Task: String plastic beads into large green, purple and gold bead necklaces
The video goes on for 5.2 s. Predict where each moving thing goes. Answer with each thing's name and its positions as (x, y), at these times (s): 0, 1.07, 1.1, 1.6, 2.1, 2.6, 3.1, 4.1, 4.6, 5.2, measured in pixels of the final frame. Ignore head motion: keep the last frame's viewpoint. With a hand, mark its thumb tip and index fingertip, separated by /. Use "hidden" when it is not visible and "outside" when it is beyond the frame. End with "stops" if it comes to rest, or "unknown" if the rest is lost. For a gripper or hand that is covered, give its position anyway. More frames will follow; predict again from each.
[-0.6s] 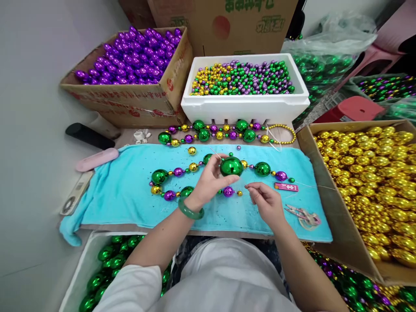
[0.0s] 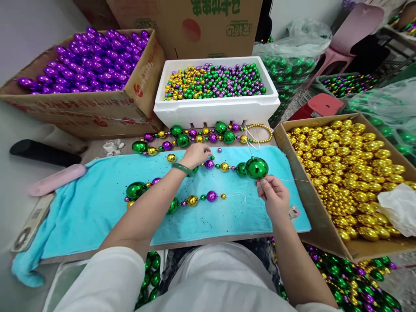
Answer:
large green oval bead: (257, 168) (237, 174) (237, 174) (242, 172) (233, 176) (229, 180) (228, 180) (231, 176) (245, 174) (237, 175)
gold oval bead: (171, 158) (171, 158) (171, 158) (176, 154) (181, 149) (196, 150) (200, 153) (219, 155) (235, 155) (222, 157)
small light purple bead: (220, 151) (215, 139) (214, 139) (233, 157) (222, 164) (218, 168) (217, 168) (225, 165) (241, 163) (230, 165)
small green bead: (212, 158) (212, 158) (212, 158) (212, 158) (212, 158) (212, 158) (212, 158) hidden hidden (214, 142)
long beading needle: (251, 153) (225, 155) (225, 155) (230, 152) (220, 160) (215, 165) (215, 166) (228, 167) (243, 165) (231, 166)
left hand: (211, 153)/(211, 154) (214, 138)/(215, 133) (214, 138)/(214, 133) (198, 143)/(197, 142) (185, 146)/(182, 143) (194, 144)/(194, 142) (207, 158)/(197, 135) (228, 160)/(218, 135) (216, 160)/(216, 156) (212, 139)/(216, 139)
right hand: (262, 180)/(262, 184) (246, 182)/(245, 187) (246, 182)/(245, 187) (248, 181)/(247, 186) (240, 185)/(239, 190) (239, 190)/(238, 195) (238, 189)/(238, 194) (240, 186)/(241, 188) (252, 181)/(253, 185) (246, 184)/(247, 186)

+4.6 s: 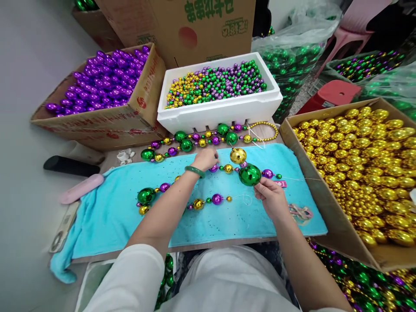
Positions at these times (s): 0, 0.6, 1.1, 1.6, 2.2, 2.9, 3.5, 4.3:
large green oval bead: (250, 175) (242, 176) (243, 177) (244, 180) (238, 189) (242, 206) (222, 200) (203, 195)
gold oval bead: (238, 156) (225, 159) (226, 160) (228, 164) (244, 196) (237, 220) (229, 216) (193, 227)
small light purple bead: (244, 165) (233, 167) (234, 168) (235, 172) hidden hidden hidden (185, 229)
small green bead: hidden (214, 146) (215, 147) (220, 153) hidden hidden hidden (231, 190)
long beading needle: (244, 166) (233, 168) (235, 168) (236, 173) (252, 161) (240, 171) (269, 135) (379, 151)
unfinished green, purple and gold necklace: (190, 206) (190, 206) (190, 206) (190, 206) (168, 207) (160, 218) (160, 232) (151, 213)
left hand: (220, 163)/(218, 159) (211, 143)/(215, 142) (216, 148)/(212, 143) (219, 149)/(217, 150) (259, 171)/(257, 176) (235, 150)/(237, 154) (247, 208)/(241, 178) (154, 208)/(156, 206)
right hand: (254, 183)/(256, 186) (249, 186)/(251, 188) (251, 187)/(252, 189) (253, 190)/(254, 182) (251, 182)/(251, 173) (241, 183)/(242, 183) (259, 174)/(258, 173) (351, 164)/(355, 167)

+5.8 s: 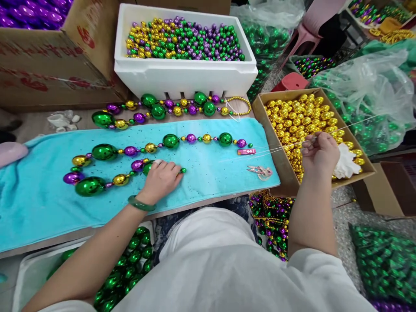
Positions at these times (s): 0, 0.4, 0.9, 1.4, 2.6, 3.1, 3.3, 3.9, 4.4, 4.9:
long beading needle: (354, 123) (294, 143) (241, 160) (199, 174) (192, 155) stops
strand of small gold beads: hidden hidden hidden hidden (302, 163) (295, 164) (311, 160) (361, 131) (310, 153) (265, 152)
left hand: (182, 173)/(178, 171) (197, 174)/(199, 163) (268, 166)/(269, 162) (192, 176)/(191, 179) unknown
right hand: (321, 133)/(318, 134) (350, 134)/(346, 136) (301, 121)/(292, 128) (283, 129)/(279, 131) (296, 135)/(289, 136) (287, 144)/(282, 145) (317, 125)/(311, 128) outside (296, 101)/(287, 99) (259, 154)/(260, 157)

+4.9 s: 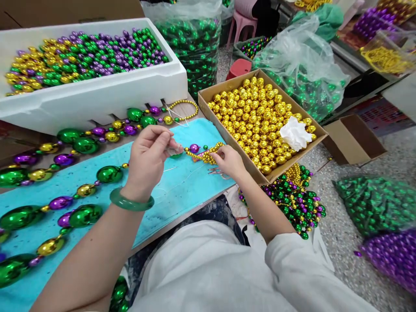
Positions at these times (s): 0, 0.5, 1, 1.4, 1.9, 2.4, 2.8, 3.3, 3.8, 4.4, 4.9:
strand of small gold beads: (207, 154) (216, 146) (219, 145) (216, 150) (212, 151) (209, 153) (208, 154) (210, 158) (205, 161) (206, 160) (203, 162)
left hand: (172, 132)/(172, 135) (152, 129)/(152, 131) (159, 128)/(162, 133) (178, 141)/(178, 146) (173, 142)/(174, 146) (151, 133)/(153, 140) (153, 136)/(157, 142) (198, 150)/(197, 154) (201, 155)/(199, 157) (195, 153)/(195, 155) (200, 153)/(197, 151)
right hand: (212, 155)/(216, 157) (222, 149)/(224, 151) (227, 142)/(226, 138) (226, 144)/(229, 145) (225, 143)/(227, 144) (221, 147)/(223, 147) (219, 154)/(219, 150) (209, 151)/(207, 152) (212, 159)/(204, 154) (214, 154)/(216, 157) (240, 88)/(250, 95)

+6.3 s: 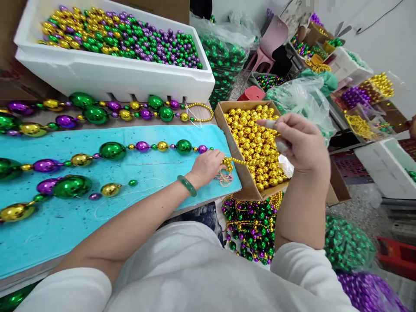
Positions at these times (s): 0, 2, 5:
strand of small gold beads: (231, 162) (229, 169) (228, 173)
left hand: (225, 167)/(223, 166) (236, 153)/(238, 152) unknown
right hand: (274, 124)/(278, 127) (325, 94)/(329, 100) (322, 105)/(321, 108)

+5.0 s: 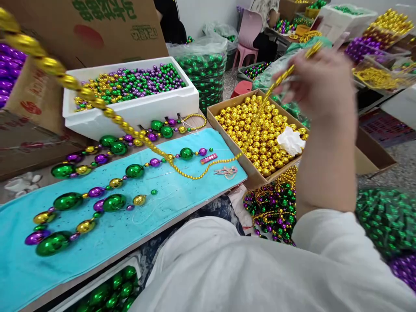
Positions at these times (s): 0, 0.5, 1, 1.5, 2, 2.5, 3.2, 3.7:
strand of small gold beads: (218, 162) (221, 162) (224, 161) (220, 157) (212, 161) (201, 172) (213, 163) (220, 162)
small scissors: (226, 172) (226, 172) (226, 172) (226, 172) (226, 172) (221, 172) (227, 179) (224, 193)

